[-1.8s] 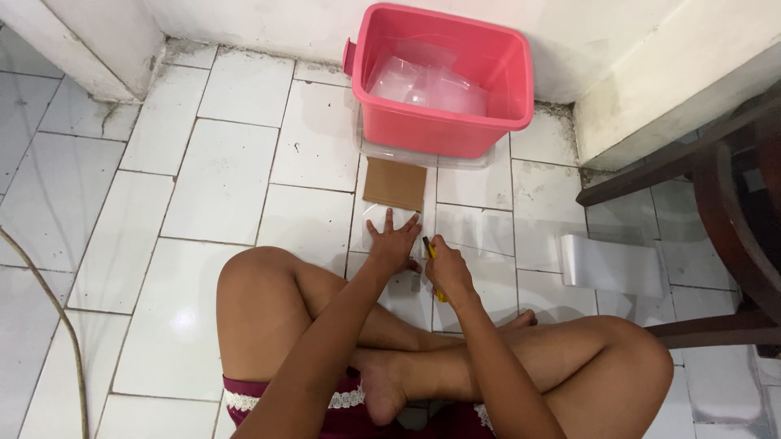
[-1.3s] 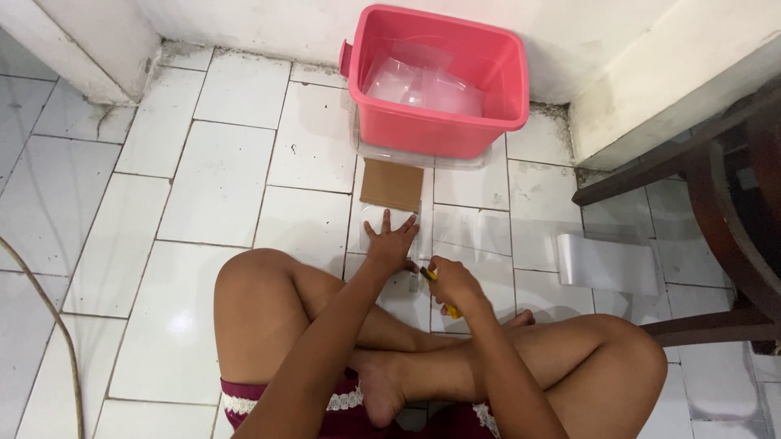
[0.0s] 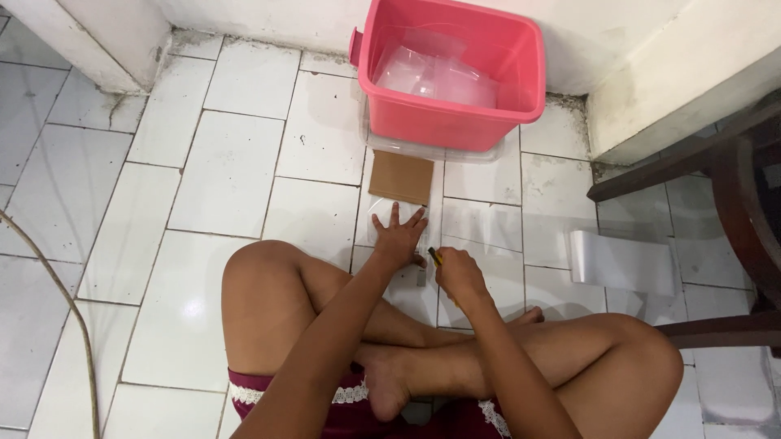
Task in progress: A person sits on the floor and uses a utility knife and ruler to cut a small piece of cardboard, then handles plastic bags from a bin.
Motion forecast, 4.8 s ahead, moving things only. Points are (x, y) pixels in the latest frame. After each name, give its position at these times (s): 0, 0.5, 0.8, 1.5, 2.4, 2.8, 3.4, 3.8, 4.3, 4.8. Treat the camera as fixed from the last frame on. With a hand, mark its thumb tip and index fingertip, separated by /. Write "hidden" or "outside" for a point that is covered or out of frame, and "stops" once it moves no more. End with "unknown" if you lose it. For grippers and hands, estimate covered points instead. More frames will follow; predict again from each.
yellow utility knife: (441, 268) (449, 229) (442, 218) (450, 269) (445, 269) (472, 227) (448, 219) (453, 220) (448, 226) (440, 228)
right hand: (443, 266)/(442, 261) (449, 230)/(447, 216) (443, 221)/(441, 213) (443, 265)/(442, 257) (441, 267)/(441, 259) (466, 223)/(464, 210) (446, 225)/(448, 209) (448, 230)/(451, 215) (452, 235)/(447, 218) (447, 239)/(440, 227)

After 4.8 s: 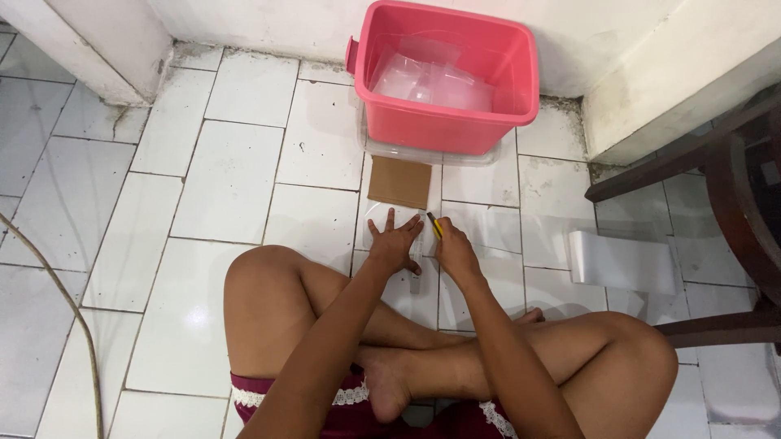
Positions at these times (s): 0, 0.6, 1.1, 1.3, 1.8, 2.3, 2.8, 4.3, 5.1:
yellow utility knife: (438, 230) (436, 225) (470, 214) (469, 208) (487, 205) stops
metal ruler: (417, 252) (417, 252) (417, 252) (417, 252) (423, 253) (431, 251) (447, 245) (343, 186) (339, 193)
small clear plastic piece: (387, 219) (387, 219) (387, 219) (387, 219) (387, 219) (387, 219) (387, 219) (422, 190) (413, 212)
left hand: (419, 275)/(420, 225) (419, 276)/(420, 227) (400, 240)/(387, 207) (389, 234)/(372, 202) (390, 233)/(374, 203) (391, 232)/(379, 204) (384, 221)/(389, 220) (351, 195)/(355, 194) (336, 215)/(322, 201)
right hand: (446, 241)/(438, 229) (438, 236)/(436, 217) (460, 225)/(460, 210) (448, 225)/(449, 211) (414, 261)/(435, 265) (424, 267)/(437, 274) (450, 250)/(451, 265) (434, 214)/(436, 212) (425, 222)/(424, 220)

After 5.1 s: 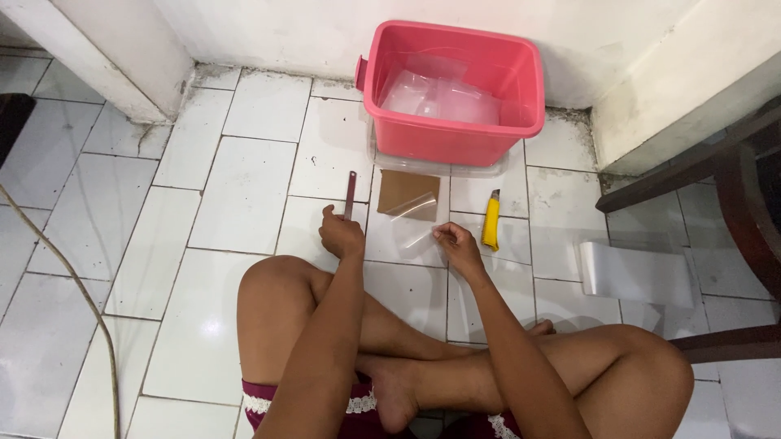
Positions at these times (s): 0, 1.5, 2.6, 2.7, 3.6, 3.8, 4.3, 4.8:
small clear plastic piece: (416, 222) (414, 223) (424, 221) (424, 221) (431, 224) stops
left hand: (346, 226)/(333, 213) (391, 210)/(395, 209) (409, 214)/(410, 214) (409, 212)/(410, 216) (412, 211)/(415, 220) (408, 210)/(409, 226) (418, 218)/(421, 214) (417, 208)/(417, 213)
right hand: (434, 233)/(432, 231) (442, 234)/(439, 225) (442, 223)/(442, 224) (442, 224)/(444, 224) (457, 212)/(454, 217) (455, 211)/(451, 220) (463, 209)/(462, 230) (441, 228)/(457, 202)

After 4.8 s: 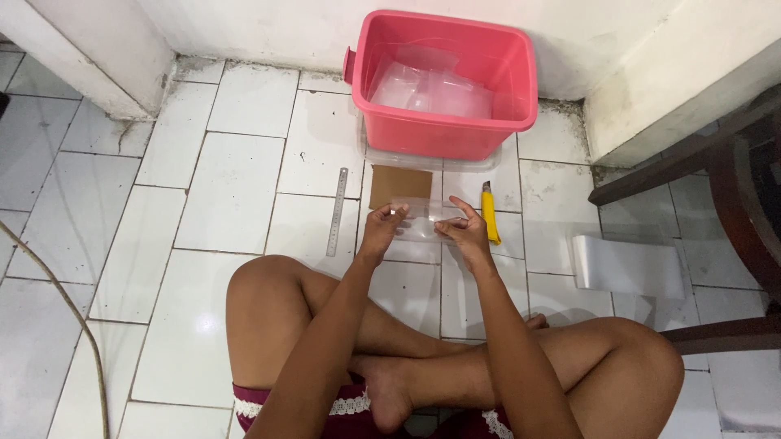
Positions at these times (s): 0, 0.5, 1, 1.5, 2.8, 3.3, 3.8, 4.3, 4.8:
small clear plastic piece: (425, 219) (427, 219) (424, 217) (424, 223) (426, 222) (426, 221) (428, 216) (430, 215) (441, 200)
left hand: (410, 205)/(409, 210) (417, 211)/(414, 213) (415, 216)/(413, 208) (414, 217)/(414, 209) (421, 224)/(415, 211) (419, 225)/(413, 214) (406, 216)/(400, 207) (407, 215)/(400, 206) (401, 199)/(403, 209)
right hand: (435, 225)/(450, 198) (441, 216)/(453, 200) (442, 214)/(453, 200) (438, 219)/(453, 199) (439, 214)/(446, 213) (429, 224)/(441, 210) (447, 218)/(459, 206) (450, 215)/(462, 203) (458, 206)/(467, 191)

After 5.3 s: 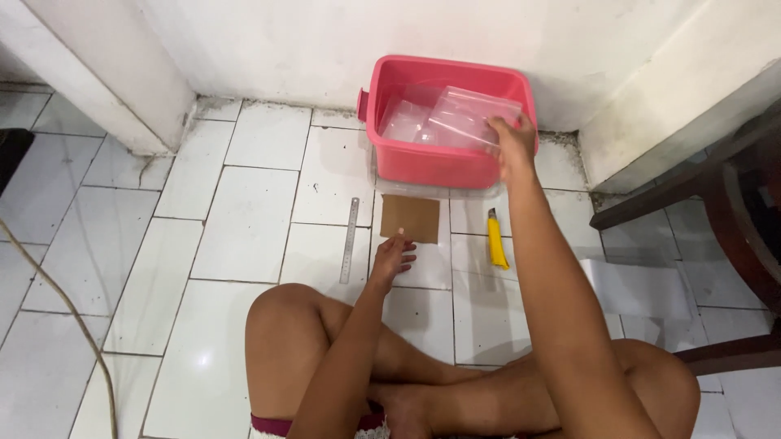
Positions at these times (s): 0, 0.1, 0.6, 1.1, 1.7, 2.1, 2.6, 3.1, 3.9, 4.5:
yellow utility knife: (497, 239) (497, 239) (497, 239) (491, 237) (493, 238) (485, 236) (503, 231) (496, 242) (507, 243) (561, 247)
small clear plastic piece: (473, 119) (466, 119) (459, 130) stops
roll of clear plastic: (637, 290) (637, 290) (637, 290) (637, 290) (637, 290) (637, 290) (637, 290) (637, 290) (637, 290) (622, 297)
left hand: (401, 227)/(412, 241) (403, 227)/(412, 240) (418, 247)/(414, 249) (424, 269)/(414, 244) (431, 266)/(424, 244) (434, 272)/(424, 242) (431, 270)/(433, 243) (444, 285)/(441, 263) (424, 289)/(415, 258) (423, 289)/(411, 258)
right hand: (490, 117)/(509, 107) (493, 104)/(527, 100) (501, 214)/(505, 204) (483, 253)/(492, 233) (488, 255)/(501, 231) (478, 249)/(499, 227) (500, 242)/(518, 229) (495, 258)/(498, 247) (488, 255)/(509, 255) (549, 255)/(555, 257)

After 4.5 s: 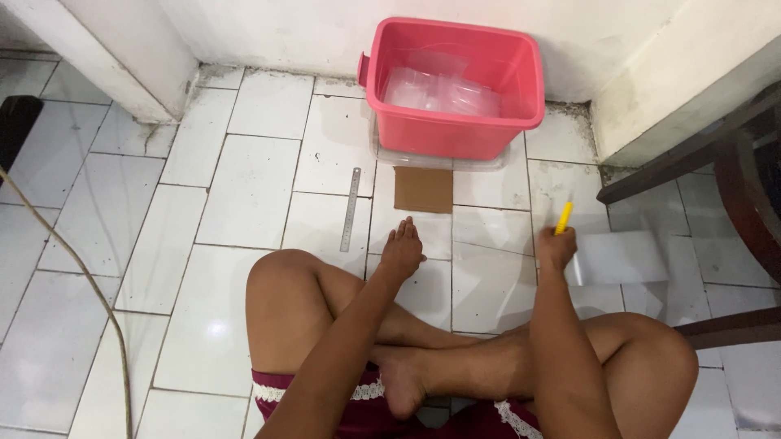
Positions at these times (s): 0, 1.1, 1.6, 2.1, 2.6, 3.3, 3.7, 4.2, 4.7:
yellow utility knife: (564, 219) (539, 209) (538, 244) (551, 243) (539, 238) (547, 227) (582, 217) (636, 215) (600, 221)
roll of clear plastic: (616, 259) (597, 251) (601, 251) (603, 246) (597, 251) (607, 247) (615, 245) (635, 233) (639, 235)
left hand: (424, 259)/(413, 229) (432, 261)/(426, 223) (432, 257)/(431, 225) (431, 257)/(435, 230) (429, 258)/(433, 231) (425, 256)/(430, 233) stops
right hand: (552, 228)/(558, 230) (534, 241)/(548, 220) (548, 282)/(550, 244) (565, 295)/(566, 244) (552, 280)/(551, 236) (536, 259)/(557, 231) (563, 246)/(600, 224) (608, 242)/(659, 226) (594, 232)/(608, 238)

